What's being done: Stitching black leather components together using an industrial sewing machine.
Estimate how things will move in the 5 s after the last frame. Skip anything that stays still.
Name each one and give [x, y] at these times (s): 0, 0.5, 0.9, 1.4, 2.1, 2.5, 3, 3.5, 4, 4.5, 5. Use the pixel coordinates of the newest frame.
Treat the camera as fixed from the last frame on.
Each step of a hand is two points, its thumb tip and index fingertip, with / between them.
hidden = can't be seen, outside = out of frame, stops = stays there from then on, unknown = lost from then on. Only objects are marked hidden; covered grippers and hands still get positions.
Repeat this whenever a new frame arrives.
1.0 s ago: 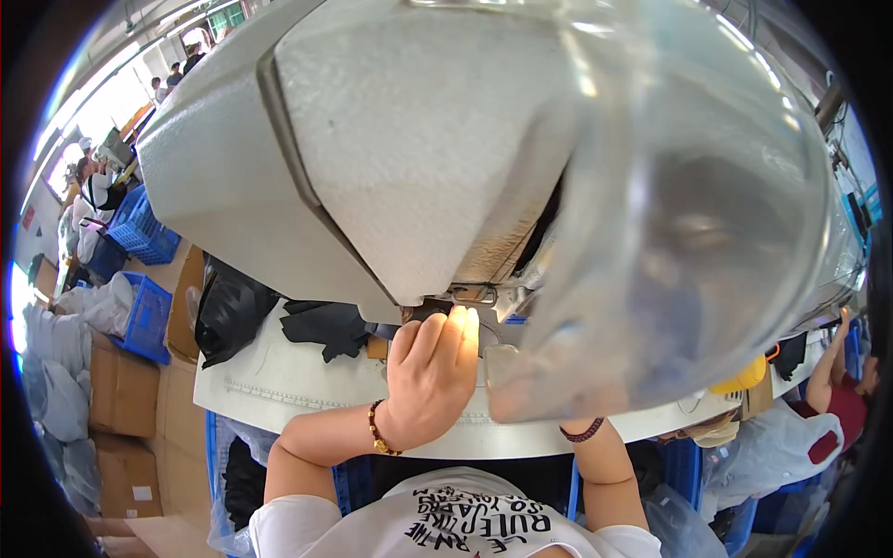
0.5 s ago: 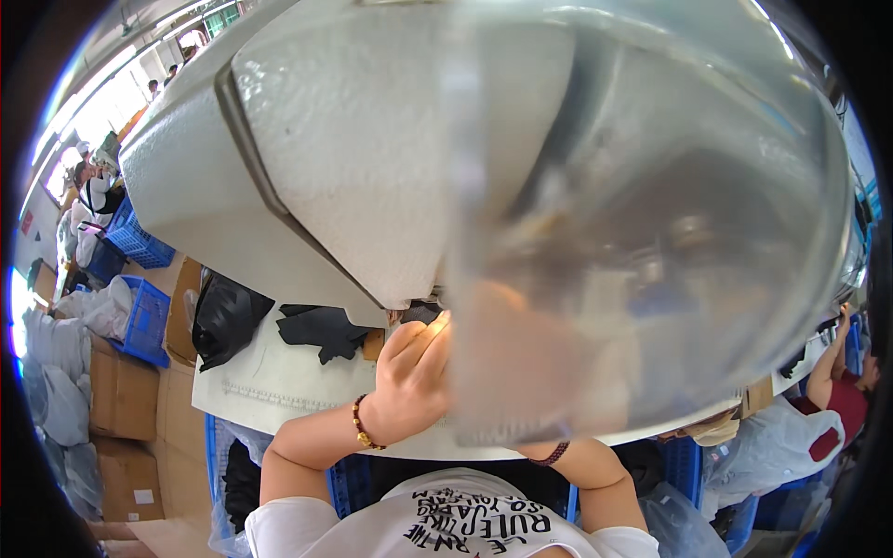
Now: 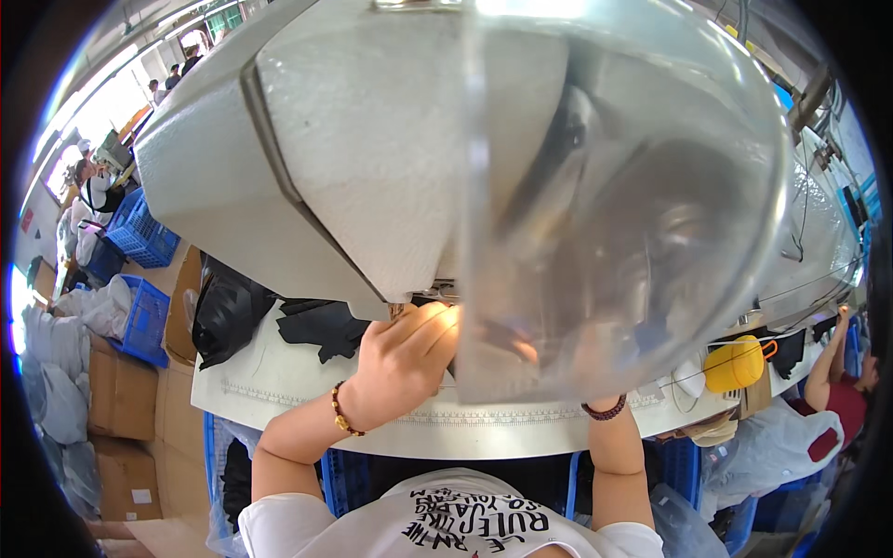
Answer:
black leather piece: [495, 352] [474, 372] [467, 359] [462, 360] [462, 356] [464, 371] [467, 372] [472, 369] [480, 355] hidden hidden
left hand: [431, 353]/[453, 332] [417, 370]/[440, 346] [421, 339]/[445, 328] [413, 370]/[429, 358] [426, 369]/[429, 365] [420, 370]/[427, 366] [406, 340]/[424, 336] [406, 328]/[428, 317] [413, 329]/[433, 315] [414, 333]/[432, 317] [425, 339]/[437, 316]
right hand: [520, 369]/[515, 349] [492, 377]/[486, 354] [486, 369]/[483, 349] [490, 357]/[499, 336] [490, 361]/[498, 340] [495, 365]/[496, 347] [492, 349]/[495, 329] [508, 337]/[512, 318] [490, 332]/[501, 305] [489, 367]/[484, 345] [511, 340]/[497, 310]

